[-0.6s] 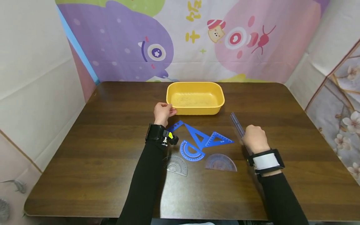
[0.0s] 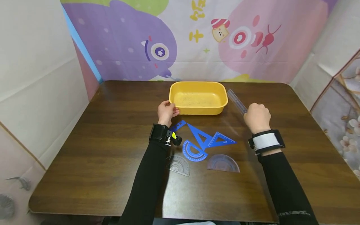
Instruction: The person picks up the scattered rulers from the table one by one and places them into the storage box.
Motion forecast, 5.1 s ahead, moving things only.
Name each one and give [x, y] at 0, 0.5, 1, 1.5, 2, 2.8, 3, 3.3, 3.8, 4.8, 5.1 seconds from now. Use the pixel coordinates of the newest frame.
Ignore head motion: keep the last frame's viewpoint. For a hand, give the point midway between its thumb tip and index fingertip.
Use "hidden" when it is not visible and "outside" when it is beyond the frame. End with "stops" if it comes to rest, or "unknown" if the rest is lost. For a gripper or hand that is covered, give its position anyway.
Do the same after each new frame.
long clear ruler: [245, 111] [229, 97] [216, 96] [204, 100] [199, 104] stops
right hand: [245, 114] [228, 99] [215, 97] [205, 100] [202, 104] [202, 105] [204, 102] [210, 106] [218, 124] [215, 142] [214, 140]

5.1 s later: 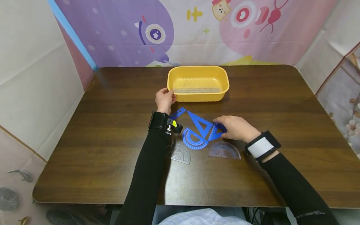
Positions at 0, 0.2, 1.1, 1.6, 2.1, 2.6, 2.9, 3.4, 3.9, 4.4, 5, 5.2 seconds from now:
small blue set square: [218, 131] [217, 132] [218, 126] [218, 121] [218, 106] [213, 86] [210, 83] [207, 91] [202, 92] [202, 91] [204, 93] [204, 94]
right hand: [214, 129] [214, 131] [218, 128] [219, 121] [218, 107] [213, 88] [210, 85] [207, 91] [203, 93] [203, 91] [205, 93] [205, 95]

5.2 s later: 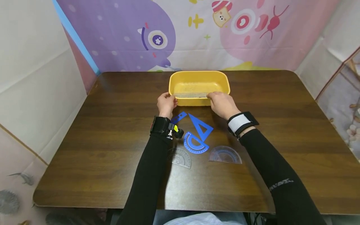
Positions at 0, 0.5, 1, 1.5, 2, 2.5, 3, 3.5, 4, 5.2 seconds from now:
long blue set square: [201, 127] [201, 127] [201, 127] [201, 127] [201, 127] [198, 125] [199, 125] [203, 125] [203, 125] [204, 105]
right hand: [206, 98] [200, 100] [198, 100] [202, 97] [201, 111] [195, 126] [197, 130] [205, 131] [203, 128] [204, 102]

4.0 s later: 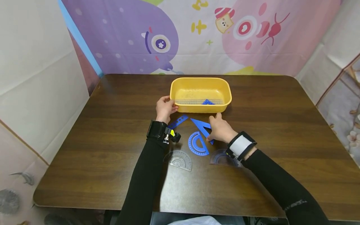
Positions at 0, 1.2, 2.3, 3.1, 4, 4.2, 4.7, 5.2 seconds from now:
long blue set square: [204, 128] [207, 109] [205, 102] [207, 104] [207, 104] hidden hidden hidden
right hand: [205, 131] [206, 106] [207, 100] [206, 103] [206, 104] [205, 105] [200, 115] [195, 134]

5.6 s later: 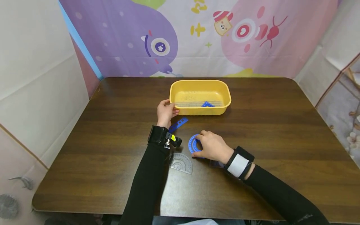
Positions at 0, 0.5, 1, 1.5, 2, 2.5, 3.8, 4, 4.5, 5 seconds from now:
blue protractor: [197, 146] [197, 145] [197, 145] [198, 143] [200, 140] [201, 138] [202, 120] [204, 114] [206, 103] [209, 95]
right hand: [191, 146] [193, 147] [194, 148] [198, 148] [200, 143] [202, 137] [205, 113] [208, 107] [211, 98] [213, 93]

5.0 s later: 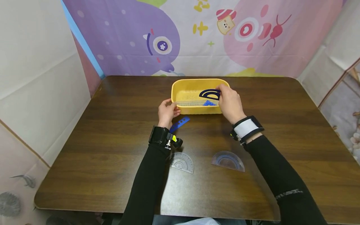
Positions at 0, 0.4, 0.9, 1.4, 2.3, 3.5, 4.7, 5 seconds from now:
blue protractor: [212, 94] [210, 100] [210, 104] [210, 105] hidden hidden hidden hidden
right hand: [215, 92] [212, 99] [211, 104] [211, 105] [213, 119] [222, 159] stops

